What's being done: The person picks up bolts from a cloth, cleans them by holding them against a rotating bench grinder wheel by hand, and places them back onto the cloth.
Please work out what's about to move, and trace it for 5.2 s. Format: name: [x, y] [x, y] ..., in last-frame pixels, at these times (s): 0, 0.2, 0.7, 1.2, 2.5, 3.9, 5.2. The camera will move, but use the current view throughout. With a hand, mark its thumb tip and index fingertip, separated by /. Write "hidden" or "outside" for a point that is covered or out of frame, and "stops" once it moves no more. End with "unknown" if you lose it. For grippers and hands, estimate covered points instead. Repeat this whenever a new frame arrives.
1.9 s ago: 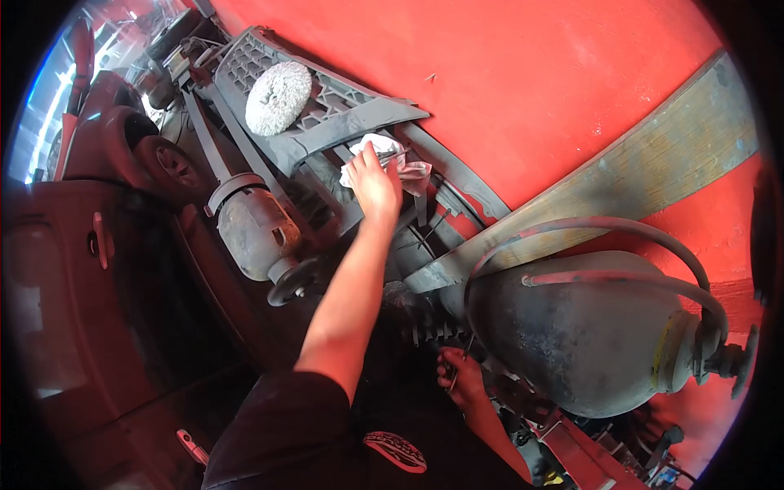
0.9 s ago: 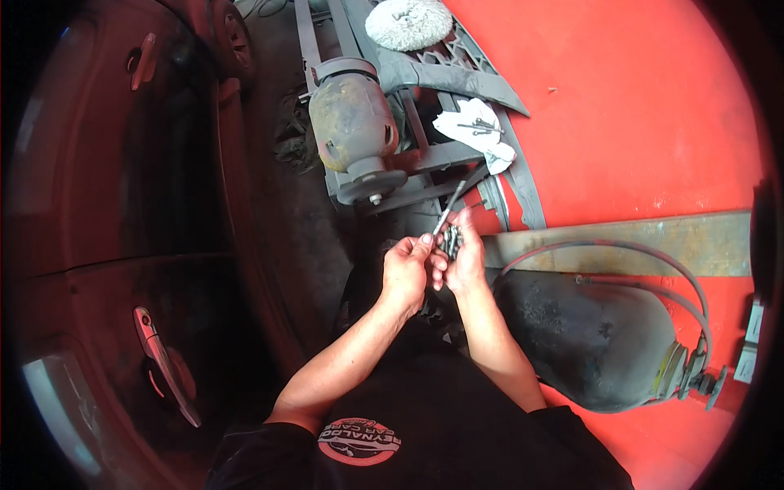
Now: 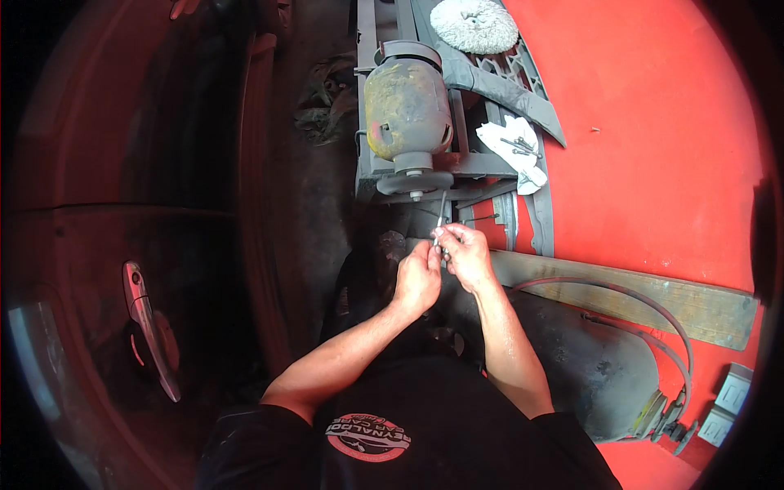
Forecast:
long steel bolt: [441, 218] [440, 221] [450, 201] [451, 200] [453, 204] [455, 208] [453, 215]
bunch of steel bolts: [446, 254] [442, 260] [459, 238] [460, 236] [469, 226] [472, 226] [463, 235]
left hand: [436, 246]/[433, 255] [433, 252]/[431, 260] [448, 232]/[450, 245] [445, 233]/[449, 242] [451, 250]/[448, 253] [458, 248]/[459, 255] [461, 251]/[472, 254]
right hand: [438, 232]/[434, 236] [437, 235]/[433, 239] [444, 214]/[443, 220] [447, 212]/[446, 217] [446, 217]/[454, 219] [449, 220]/[454, 225] [450, 229]/[459, 228]

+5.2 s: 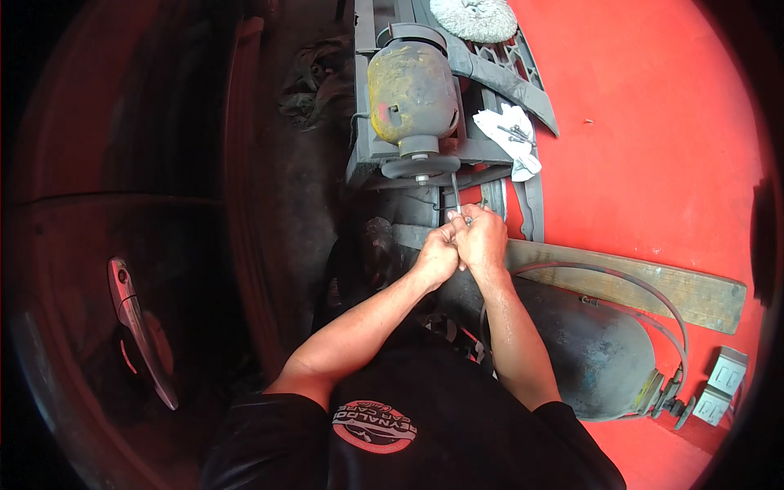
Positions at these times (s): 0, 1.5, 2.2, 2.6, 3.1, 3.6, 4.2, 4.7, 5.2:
long steel bolt: [457, 200] [459, 177] [453, 176] [455, 177] [455, 175] [458, 169] [459, 170] [470, 152] [463, 168]
bunch of steel bolts: [468, 220] [496, 192] [483, 173] [485, 173] [484, 168] [488, 158] hidden hidden hidden
left hand: [465, 236]/[476, 239] [452, 201]/[458, 218] [446, 195]/[452, 210] [445, 196]/[451, 210] [444, 197]/[451, 209] [449, 193]/[452, 198] [444, 193]/[456, 198] [457, 177]/[468, 183] [445, 194]/[454, 205]
right hand: [456, 214]/[464, 213] [487, 160]/[481, 160] [464, 145]/[466, 151] [466, 142]/[470, 151] [467, 138]/[467, 149] [471, 123]/[475, 138] [473, 122]/[480, 138] [483, 106]/[491, 120] [481, 128]/[488, 140]

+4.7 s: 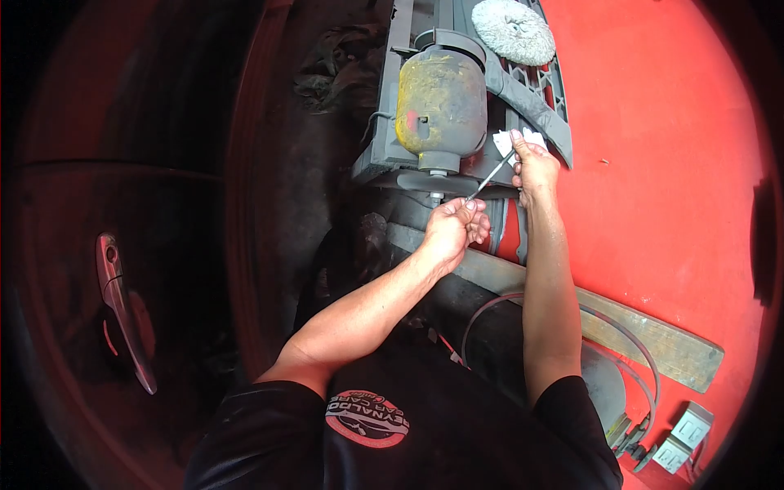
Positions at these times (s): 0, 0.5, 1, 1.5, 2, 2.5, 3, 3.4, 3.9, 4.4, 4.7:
long steel bolt: [490, 176] [480, 193] [474, 196] [484, 178] [476, 195] [478, 196] [489, 174] [477, 196] stops
bunch of steel bolts: hidden hidden [505, 189] [513, 177] [510, 190] [506, 189] [517, 170] [504, 192] [502, 205] [501, 219] [502, 199]
left hand: [473, 200]/[482, 208] [458, 216]/[465, 228] [458, 223]/[465, 236] [472, 205]/[479, 214] [465, 222]/[468, 232] [457, 219]/[464, 229] [473, 203]/[480, 209] [459, 223]/[464, 234] [465, 215]/[471, 228] [468, 215]/[473, 231] [470, 210]/[471, 230]
right hand: [512, 132]/[516, 147] [506, 155]/[509, 168] [499, 156]/[495, 161] [505, 139]/[509, 150] [498, 154]/[502, 165] [502, 155]/[495, 163] [508, 131]/[507, 142] [495, 155]/[497, 168] [492, 143]/[496, 157] [497, 184]/[490, 191] [496, 167]/[491, 172]

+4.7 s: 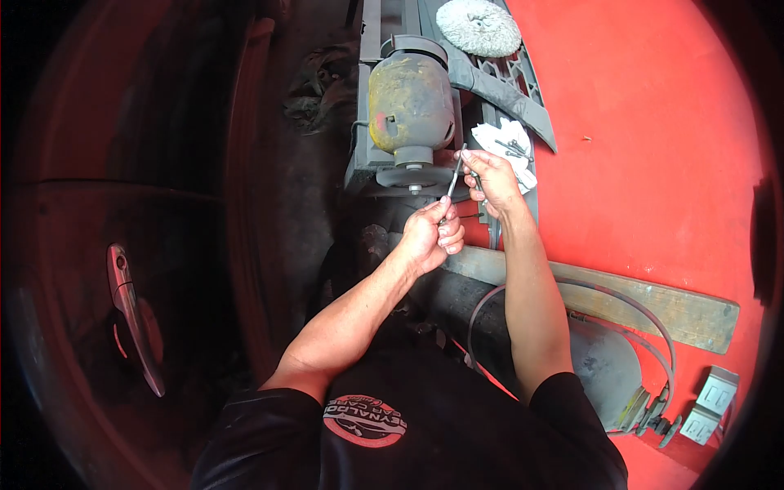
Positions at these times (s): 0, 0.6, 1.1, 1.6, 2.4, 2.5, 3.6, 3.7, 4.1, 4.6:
long steel bolt: [454, 179] [453, 185] [450, 187] [457, 201] [437, 202] [441, 197] hidden hidden [507, 140] [507, 140]
bunch of steel bolts: [478, 184] [473, 186] [471, 188] [473, 241] hidden hidden [465, 314] [460, 323] [465, 328] [510, 317]
left hand: [446, 196]/[450, 215] [445, 203]/[453, 215] [443, 203]/[451, 211] [451, 231]/[462, 240] [436, 223]/[442, 234] [438, 218]/[444, 231] [540, 166]/[535, 157] [530, 147]/[526, 142] [537, 127]/[533, 123] [518, 286]/[538, 278]
right hand: [467, 154]/[464, 160] [456, 153]/[460, 163] [456, 153]/[456, 164] [460, 213]/[451, 210] [435, 207]/[441, 217] [437, 207]/[442, 216] [482, 293]/[467, 294] [474, 303]/[460, 304] [475, 314]/[473, 294] [520, 307]/[511, 261]

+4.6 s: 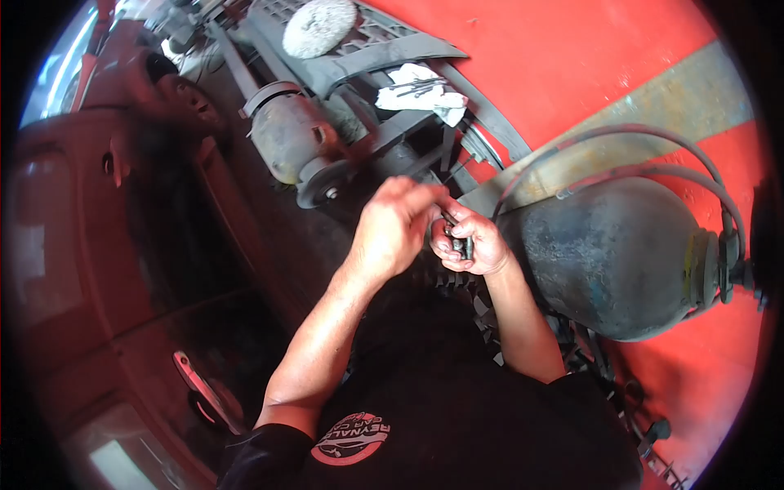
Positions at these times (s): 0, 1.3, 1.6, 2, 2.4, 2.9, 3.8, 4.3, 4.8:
short steel bolt: [448, 219] [370, 188] [361, 178] [354, 176] [350, 171] [351, 172] [347, 169] [346, 168] [352, 175]
bunch of steel bolts: [461, 244] [394, 197] [386, 177] [379, 173] [376, 171] [376, 169] [382, 182] stops
left hand: [431, 213]/[443, 191] [368, 203]/[362, 197] [364, 190]/[372, 195] [352, 186]/[358, 186] [351, 182]/[354, 184] [356, 182]/[358, 186] [351, 177]/[355, 184] [350, 177]/[351, 185] [359, 184]/[363, 191]
right hand: [460, 229]/[425, 192] [379, 175]/[376, 173] [364, 160]/[364, 162] [355, 158]/[354, 159] [353, 154]/[351, 154] [352, 156]/[353, 154] [358, 165]/[362, 167] [355, 170]/[355, 174] [359, 177]/[360, 180]

